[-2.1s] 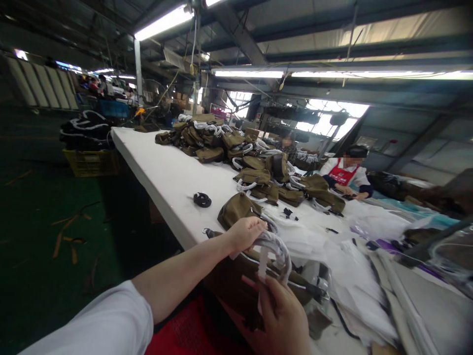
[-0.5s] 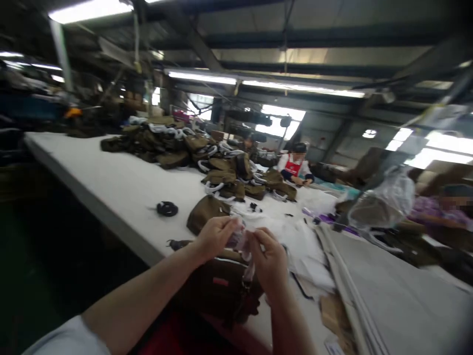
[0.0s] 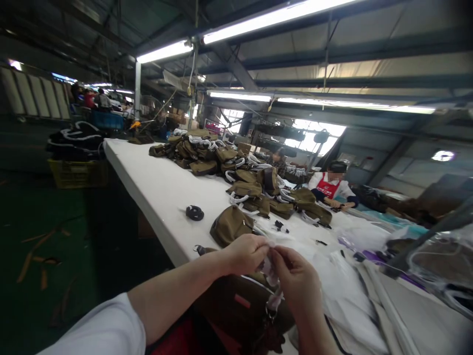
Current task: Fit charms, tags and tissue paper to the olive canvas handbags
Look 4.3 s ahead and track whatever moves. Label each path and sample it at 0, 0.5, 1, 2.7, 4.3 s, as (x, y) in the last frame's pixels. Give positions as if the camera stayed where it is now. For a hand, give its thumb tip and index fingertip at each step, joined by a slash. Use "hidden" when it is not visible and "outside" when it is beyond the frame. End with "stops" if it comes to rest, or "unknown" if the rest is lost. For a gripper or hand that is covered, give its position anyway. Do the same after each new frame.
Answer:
olive canvas handbag: (244, 306) (241, 310) (242, 310) (247, 292) (247, 292)
white plastic handle strip: (269, 260) (270, 260) (272, 259) (277, 251) (277, 251)
left hand: (272, 248)/(270, 259) (269, 255)/(267, 267) (268, 259)/(262, 271) (206, 259)/(212, 265) (214, 274)/(217, 285)
right hand: (272, 251)/(269, 251) (268, 250)/(260, 247) (273, 247)/(273, 261) outside unknown

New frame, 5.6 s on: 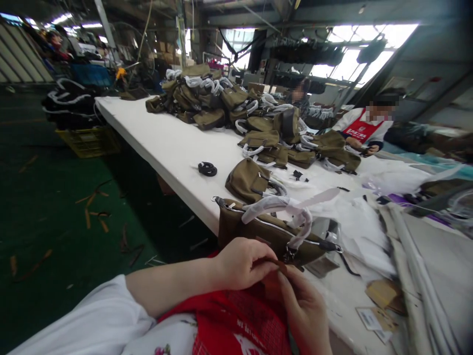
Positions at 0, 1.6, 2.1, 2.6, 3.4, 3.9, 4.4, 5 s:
olive canvas handbag: (270, 237) (261, 245) (257, 249) (249, 250) (250, 249) (247, 249) (249, 249) (266, 230)
brown paper hang tag: (273, 281) (253, 233) (245, 237) (236, 242) (241, 241) (228, 237) stops
left hand: (275, 268)/(280, 264) (242, 203)/(244, 205) (238, 205)/(236, 209) (237, 200)/(238, 209) (240, 198)/(240, 203) (236, 196)/(236, 207) (236, 199)/(237, 208) (238, 200)/(240, 208)
right hand: (278, 275)/(272, 269) (266, 213)/(261, 215) unknown

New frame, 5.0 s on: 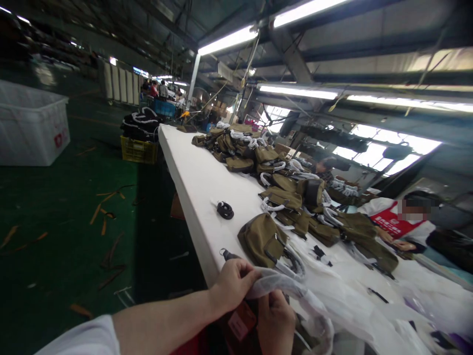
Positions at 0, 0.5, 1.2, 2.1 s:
olive canvas handbag: (285, 325) (290, 317) outside outside
brown paper hang tag: (241, 321) (244, 319) hidden (247, 329)
left hand: (262, 269)/(258, 278) (262, 272)/(257, 280) (270, 280)/(264, 288) (270, 280)/(266, 290)

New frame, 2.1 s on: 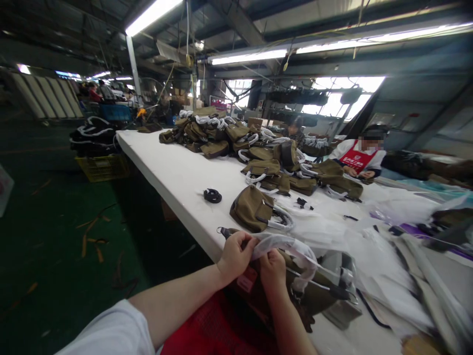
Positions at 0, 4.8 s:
olive canvas handbag: (253, 209) (268, 282)
left hand: (254, 237)/(254, 246) (250, 293)/(261, 274)
right hand: (259, 245)/(258, 257) (310, 286)/(324, 271)

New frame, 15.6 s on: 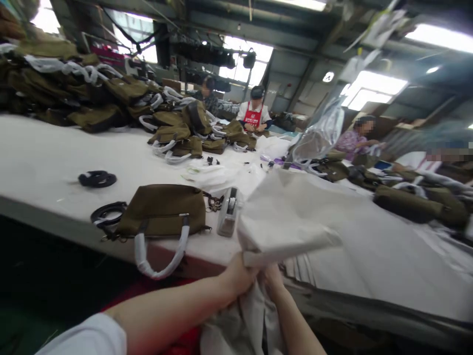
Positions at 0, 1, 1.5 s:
sheet of tissue paper: (270, 247) (258, 241) (258, 239)
left hand: (266, 265)/(264, 270) (259, 259)/(256, 251) (259, 260)/(258, 252)
right hand: (258, 250)/(258, 243) (315, 253)/(314, 260) (333, 250)/(340, 255)

